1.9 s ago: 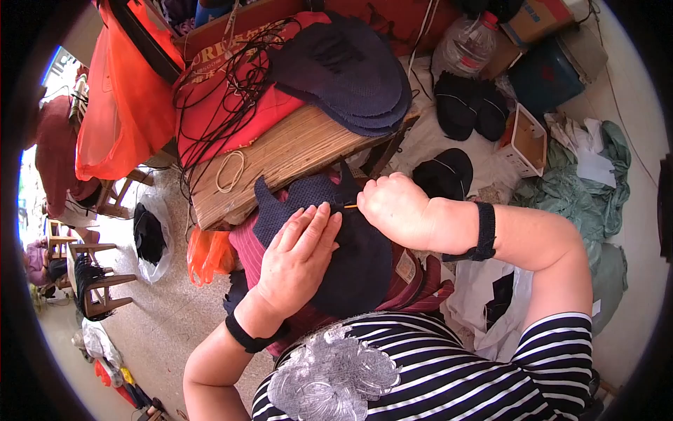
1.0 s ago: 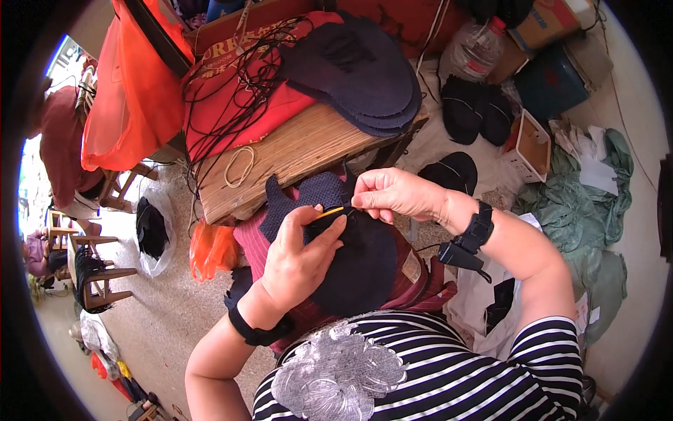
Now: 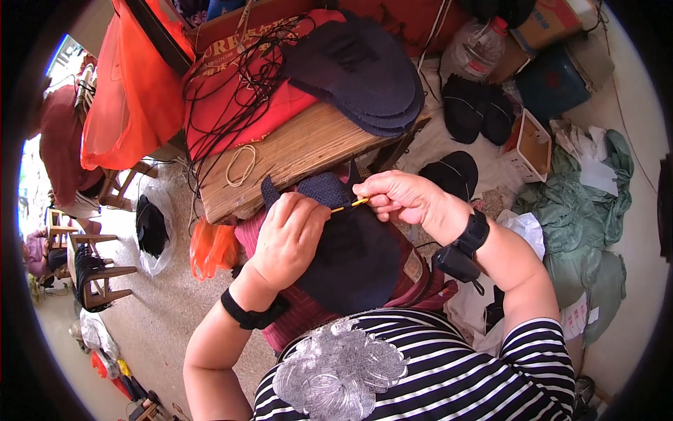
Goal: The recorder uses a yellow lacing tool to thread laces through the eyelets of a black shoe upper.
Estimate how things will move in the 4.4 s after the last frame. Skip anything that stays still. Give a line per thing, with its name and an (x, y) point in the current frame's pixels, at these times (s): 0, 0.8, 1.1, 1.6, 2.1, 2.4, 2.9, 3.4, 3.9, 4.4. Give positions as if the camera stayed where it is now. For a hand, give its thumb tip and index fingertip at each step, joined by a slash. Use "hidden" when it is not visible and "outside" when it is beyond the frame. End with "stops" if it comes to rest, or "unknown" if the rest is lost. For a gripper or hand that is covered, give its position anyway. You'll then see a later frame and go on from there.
yellow lacing tool: (346, 206) (335, 218) (333, 218) (334, 222) (278, 227) (261, 227) (282, 213) (290, 206) (310, 204) (331, 272)
dark knit shoe upper: (343, 247) (340, 251) (341, 250) (340, 249) (337, 245) (336, 242) (337, 240) (341, 236) (351, 233) (351, 231)
black shoelace: (345, 223) (346, 225) (346, 229) (342, 234) (339, 239) (338, 234) (340, 234) (343, 229) (353, 224) (350, 221)
left hand: (317, 224)/(327, 211) (327, 238)/(308, 239) (326, 233)/(306, 234) (319, 245)/(315, 239) (273, 244)/(269, 244) (255, 239)/(263, 245) (274, 223)/(278, 216) (284, 217)/(284, 206) (299, 212)/(304, 204) (314, 273)/(320, 265)
right hand: (352, 189)/(363, 195) (342, 193)/(349, 203) (337, 219)/(355, 197) (336, 229)/(352, 197) (340, 228)/(357, 196) (351, 204)/(353, 198) (353, 208)/(356, 206) (380, 166)/(384, 166) (370, 176)/(379, 180) (398, 198)/(384, 202)

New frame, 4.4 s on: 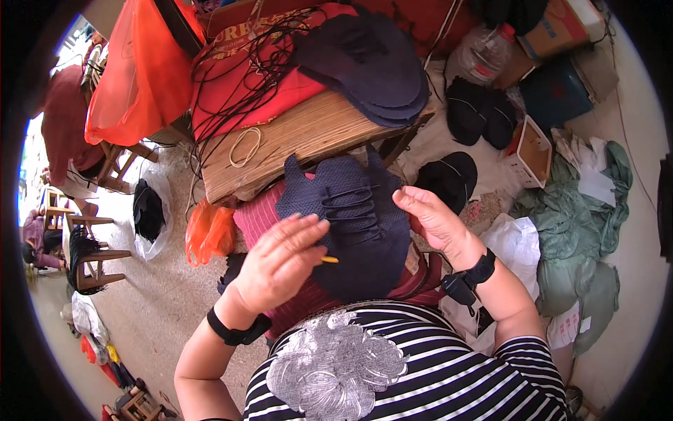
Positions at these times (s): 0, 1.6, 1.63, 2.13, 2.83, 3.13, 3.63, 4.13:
yellow lacing tool: (329, 259) (318, 266) (315, 267) (322, 258) (197, 251) (228, 283) (257, 309) (257, 302)
dark knit shoe upper: (350, 221) (347, 221) (346, 222) (348, 220) (378, 58) (359, 59) stops
black shoelace: (350, 210) (349, 215) (348, 216) (347, 214) (377, 45) (358, 47) stops
left hand: (312, 259)/(319, 250) (310, 252)/(325, 235) (307, 255)/(320, 236) (307, 253)/(327, 219) (200, 252)/(204, 241) (206, 280)/(212, 279) (263, 296)/(264, 308) (267, 298)/(255, 308)
right hand: (399, 190)/(384, 194) (386, 218)/(386, 209) (389, 215)/(387, 207) (400, 193)/(379, 195) (426, 36)/(406, 30) (412, 34)/(418, 29) (336, 191)/(332, 186) (329, 193)/(322, 187)

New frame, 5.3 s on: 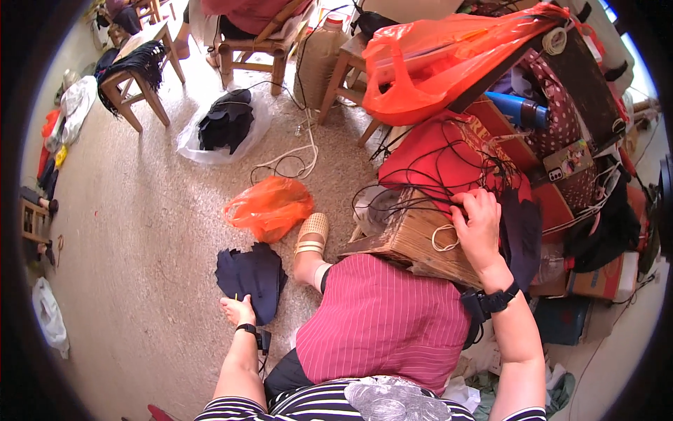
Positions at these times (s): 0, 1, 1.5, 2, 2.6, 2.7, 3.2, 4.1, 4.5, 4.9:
yellow lacing tool: (237, 297) (240, 291) (237, 289) (236, 281) (379, 299) (387, 301) (436, 306) (439, 305) (442, 310) (443, 316)
dark knit shoe upper: (252, 279) (249, 282) (252, 281) (253, 288) (488, 343) (499, 359) stops
black shoelace: hidden hidden hidden hidden (557, 282) (543, 307) (444, 315) (447, 316) (443, 317) (443, 321)
left hand: (247, 297)/(227, 301) (249, 294)/(241, 297) (246, 294)/(227, 293) (241, 279)/(240, 286) (387, 299)/(381, 299) (398, 299)/(396, 297) (448, 320)/(452, 322) (435, 305)/(430, 308) (440, 309)/(435, 313) (436, 317)/(429, 316)
right hand: (454, 209)/(457, 202) (518, 154)/(514, 152) unknown

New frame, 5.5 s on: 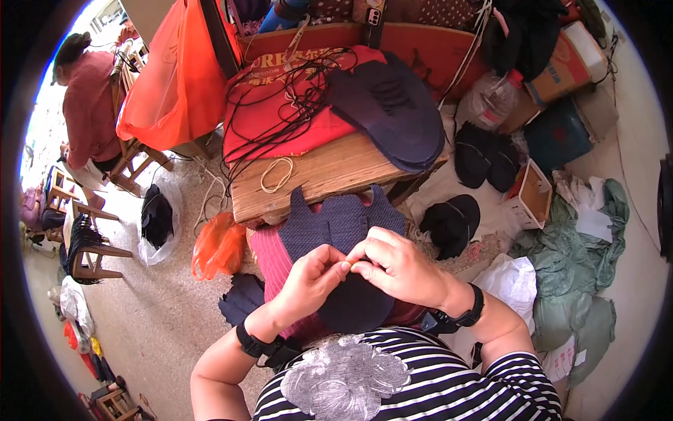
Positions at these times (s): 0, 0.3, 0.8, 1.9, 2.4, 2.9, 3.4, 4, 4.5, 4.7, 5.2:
yellow lacing tool: (345, 255) (352, 263) (386, 224) (353, 234) (342, 251) (343, 266) (379, 238) (362, 234) (341, 245) (322, 259) hidden
dark knit shoe upper: (347, 247) (347, 247) (353, 253) (358, 264) (354, 269) (348, 272) (369, 263) (364, 264) (363, 268) (358, 272) (358, 273)
black shoelace: (370, 245) (386, 245) (410, 244) hidden (362, 239) hidden hidden hidden (366, 240) (350, 250) (353, 245)
left hand: (349, 265)/(348, 265) (353, 277)/(350, 261) (352, 299)/(368, 261) (349, 264)/(344, 239) (334, 269)/(321, 271) (342, 276)/(330, 276) (357, 297)/(372, 268) (350, 289)/(362, 264) (332, 261)/(313, 261) (314, 273)/(298, 273) (330, 262)/(318, 251)
right hand: (357, 267)/(357, 257) (374, 262)/(376, 257) (406, 219)/(406, 224) (364, 235)/(369, 234) (356, 255)/(363, 222) (359, 266)/(345, 250) (396, 238)/(396, 238) (375, 240)/(383, 230) (361, 255)/(375, 226) (358, 265)/(368, 232) (359, 261)/(369, 229)

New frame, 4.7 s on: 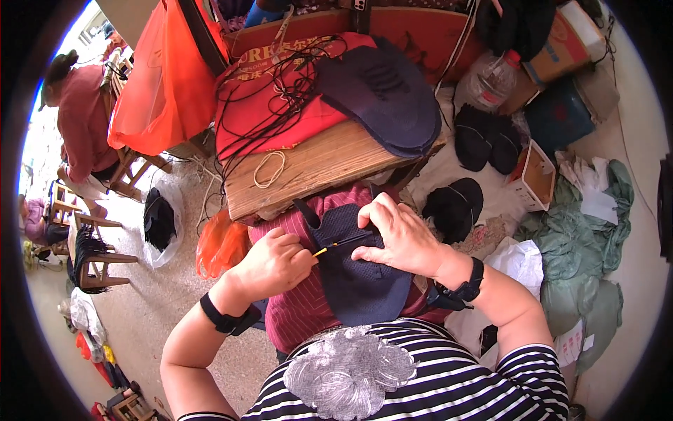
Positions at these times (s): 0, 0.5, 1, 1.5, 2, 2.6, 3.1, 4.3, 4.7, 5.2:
yellow lacing tool: (321, 252) hidden hidden hidden hidden hidden hidden hidden (311, 316) (307, 296)
black shoelace: (349, 241) (352, 236) (306, 244) (301, 250) (306, 241) (324, 237) (314, 246) (318, 239) (318, 246) (322, 238)
left hand: (314, 267)/(298, 267) (330, 255)/(316, 244) (208, 253)/(207, 268) (199, 278)/(203, 289) (205, 254)/(214, 258) (310, 251)/(305, 245) (287, 267)/(280, 266) (301, 266)/(290, 234) (308, 282)/(324, 275) (298, 274)/(304, 254)
right hand: (358, 256)/(366, 221) (359, 252)/(367, 219) (360, 256)/(374, 216) (381, 229)/(383, 227) (396, 227)/(389, 226) (391, 228)/(388, 229) (370, 229)/(378, 224) (407, 229)/(417, 201) (363, 287)/(356, 272) (402, 233)/(397, 230)

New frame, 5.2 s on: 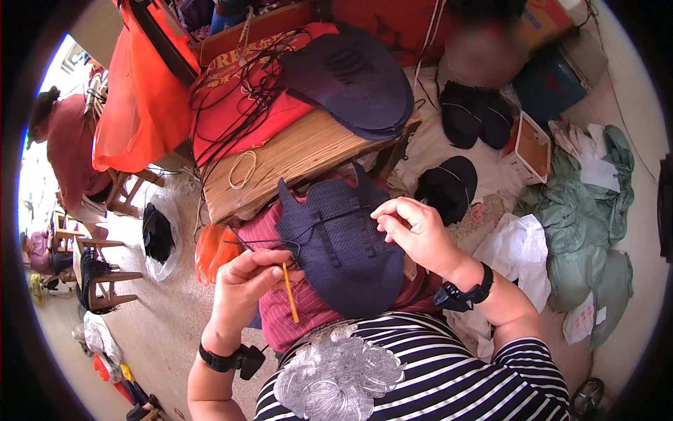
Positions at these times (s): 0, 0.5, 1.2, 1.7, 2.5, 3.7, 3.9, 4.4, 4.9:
yellow lacing tool: (289, 293) (322, 232) (333, 230) (356, 222) (389, 210) (440, 137) (382, 191) (375, 198) (346, 244)
dark knit shoe upper: (343, 244) (345, 246) (346, 247) (352, 249) (348, 239) (345, 239) (348, 241) (344, 243) (329, 245)
black shoelace: (298, 234) (305, 223) (322, 219) (321, 217) (314, 231) (350, 219) (346, 217) (340, 220) (332, 220)
left hand: (277, 271)/(283, 252) (297, 238)/(296, 232) (315, 238)/(311, 235) (334, 254)/(341, 233) (334, 289)/(352, 261) (332, 265)/(331, 225) (330, 253)/(324, 220) (329, 271)/(322, 241) (330, 303)/(340, 278)
right hand: (381, 220)/(376, 217) (371, 237)/(372, 217) (359, 249)/(365, 217) (375, 216)/(373, 215) (395, 203)/(389, 204) (449, 151)/(440, 153) (375, 206)/(378, 195) (366, 220)/(371, 203) (360, 245)/(365, 239)

